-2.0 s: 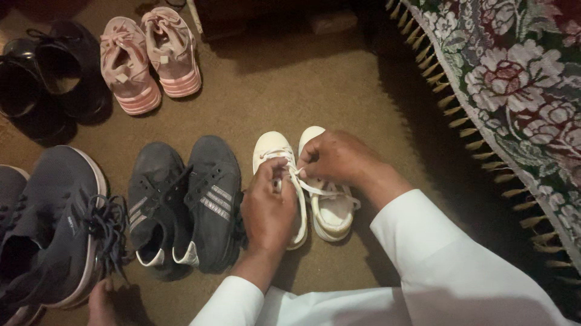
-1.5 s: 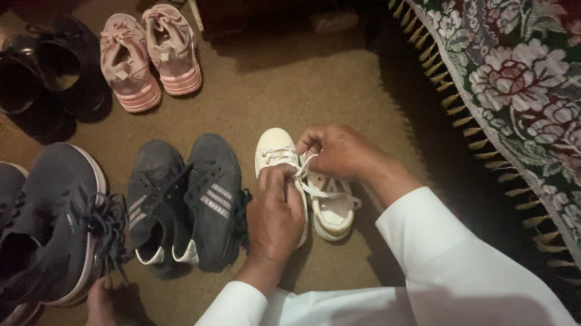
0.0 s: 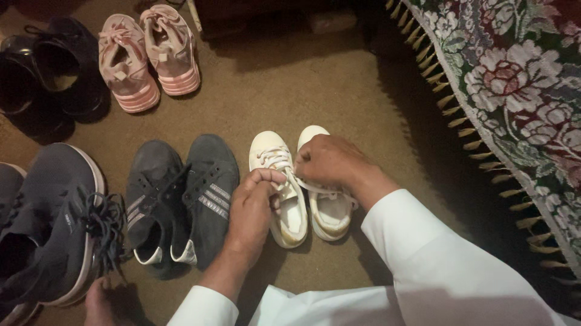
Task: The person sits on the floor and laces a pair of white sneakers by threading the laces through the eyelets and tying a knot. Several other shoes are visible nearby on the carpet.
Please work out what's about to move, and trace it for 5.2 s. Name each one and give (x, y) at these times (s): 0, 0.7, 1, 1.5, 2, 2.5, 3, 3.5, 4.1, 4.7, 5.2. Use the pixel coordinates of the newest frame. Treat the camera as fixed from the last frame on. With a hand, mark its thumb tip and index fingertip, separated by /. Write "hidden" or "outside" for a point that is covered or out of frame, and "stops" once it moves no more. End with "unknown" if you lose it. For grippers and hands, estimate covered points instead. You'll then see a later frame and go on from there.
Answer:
white shoelace: (289, 174) (289, 174) (288, 170) (289, 170) (286, 172) (287, 167) (282, 173) (274, 184) (273, 180) (277, 173) (277, 175)
left hand: (272, 187)/(283, 182) (278, 194)/(278, 183) (282, 202)/(280, 197) (279, 203)/(274, 199) (284, 205)/(277, 200) (281, 201)/(272, 201) (278, 201)/(275, 204) (234, 213)/(233, 218) (277, 193)/(269, 198) (284, 201)/(258, 179) (271, 197)/(264, 185)
right hand: (301, 172)/(300, 170) (298, 173)/(296, 167) (301, 158)/(309, 159) (300, 146)/(301, 149) (295, 172)/(294, 164) (296, 157)/(294, 143) (295, 182)/(303, 180) (295, 178)/(313, 173) (280, 199)/(274, 188) (290, 170)/(286, 167) (293, 176)/(290, 180)

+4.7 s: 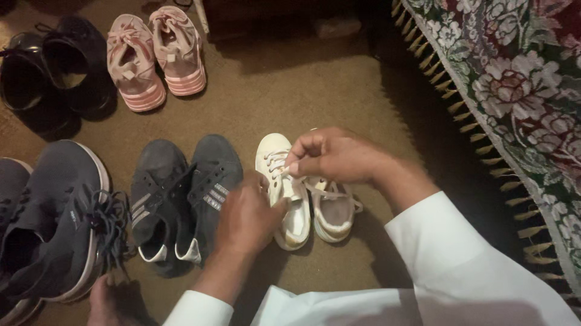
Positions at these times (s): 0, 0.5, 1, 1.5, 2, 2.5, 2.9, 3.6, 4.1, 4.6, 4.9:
left hand: (288, 202)/(263, 180) (275, 198)/(268, 186) (273, 198)/(271, 187) (277, 199)/(270, 185) (278, 198)/(272, 186) (277, 198)/(271, 185) (277, 198)/(271, 186) (275, 201)/(273, 186) (276, 197)/(272, 185) stops
right hand: (295, 172)/(292, 168) (298, 178)/(295, 182) (288, 181)/(292, 182) (286, 184)/(290, 185) (288, 185)/(289, 187) stops

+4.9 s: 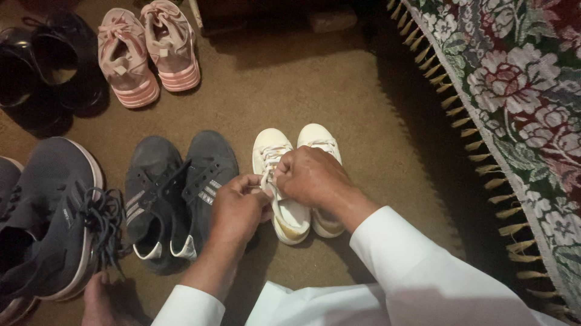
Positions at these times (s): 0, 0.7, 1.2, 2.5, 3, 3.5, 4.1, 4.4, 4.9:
white shoelace: (269, 176) (269, 175) (269, 175) (271, 170) (280, 166) (276, 166) (275, 165) (281, 167) (284, 167)
left hand: (268, 192)/(267, 182) (271, 193)/(262, 181) (271, 192)/(264, 176) (266, 181)/(271, 184) (259, 174)/(256, 178) (228, 157)/(229, 164) (229, 152)/(233, 152) (252, 151)/(256, 154) (263, 140)/(266, 143)
right hand: (282, 183)/(281, 185) (278, 183)/(282, 184) (277, 183)/(279, 184) (276, 176)/(278, 177) (306, 164)/(300, 154) (299, 174)/(309, 172) (302, 178)/(306, 166) (302, 180)/(296, 164) (288, 186)/(282, 163)

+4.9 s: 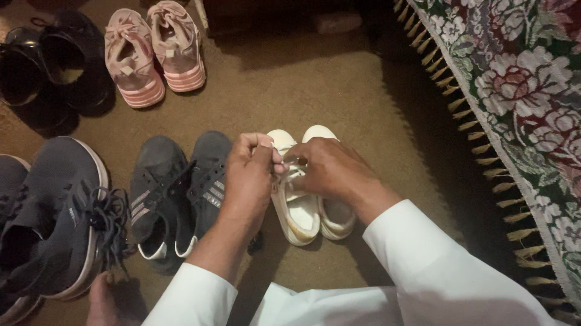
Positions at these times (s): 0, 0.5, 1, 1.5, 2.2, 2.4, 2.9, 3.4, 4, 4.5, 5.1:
left hand: (269, 141)/(271, 144) (272, 128)/(276, 134) (280, 161)/(280, 161) (274, 170)/(276, 171) (289, 188)/(279, 174) (291, 189)/(282, 180) (285, 188)/(279, 186) (287, 186)/(279, 185) (286, 188)/(278, 188) (286, 190)/(279, 188) (288, 187)/(279, 184)
right hand: (294, 187)/(287, 164) (293, 194)/(282, 170) (314, 188)/(313, 174) (299, 148)/(294, 143) (281, 153)/(282, 149) (283, 155)/(283, 153) (290, 152)/(287, 150) (286, 161)/(283, 156) (285, 161)/(290, 159) (292, 150)/(292, 158) (291, 173)/(290, 170)

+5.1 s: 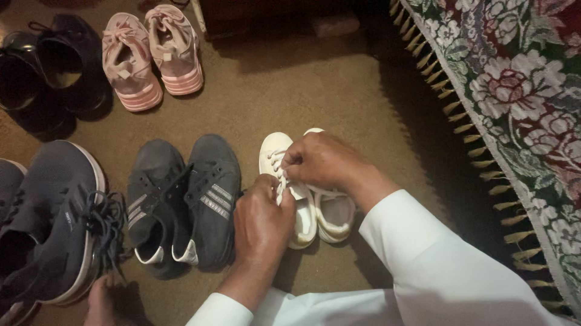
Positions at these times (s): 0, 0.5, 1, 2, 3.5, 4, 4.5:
left hand: (286, 190)/(277, 187) (284, 193)/(277, 191) (285, 192)/(278, 191) (285, 193)/(279, 193) (281, 181)/(269, 188) (278, 192)/(262, 171) (283, 190)/(268, 176)
right hand: (289, 176)/(287, 173) (288, 170)/(295, 169) (288, 168)/(290, 168) (301, 185)/(300, 164) (313, 181)/(313, 174) (310, 189)/(309, 168) (303, 186)/(304, 168)

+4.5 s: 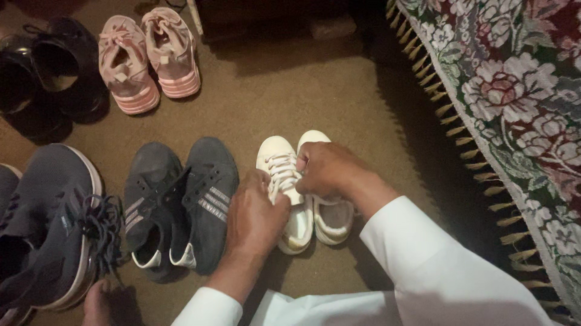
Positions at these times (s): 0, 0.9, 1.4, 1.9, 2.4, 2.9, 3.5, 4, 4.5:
left hand: (282, 192)/(267, 178) (286, 181)/(269, 163) (280, 177)/(264, 159) (287, 177)/(268, 165) (282, 179)/(270, 163) (277, 177)/(269, 162) (286, 185)/(265, 171) (282, 187)/(270, 179) (282, 190)/(271, 186)
right hand: (302, 188)/(303, 170) (294, 166)/(293, 151) (294, 168)/(290, 149) (281, 167)/(280, 160) (276, 160)/(281, 158) (279, 162)/(280, 163) (281, 169)/(285, 172) (290, 166)/(292, 171) (285, 165)/(288, 169)

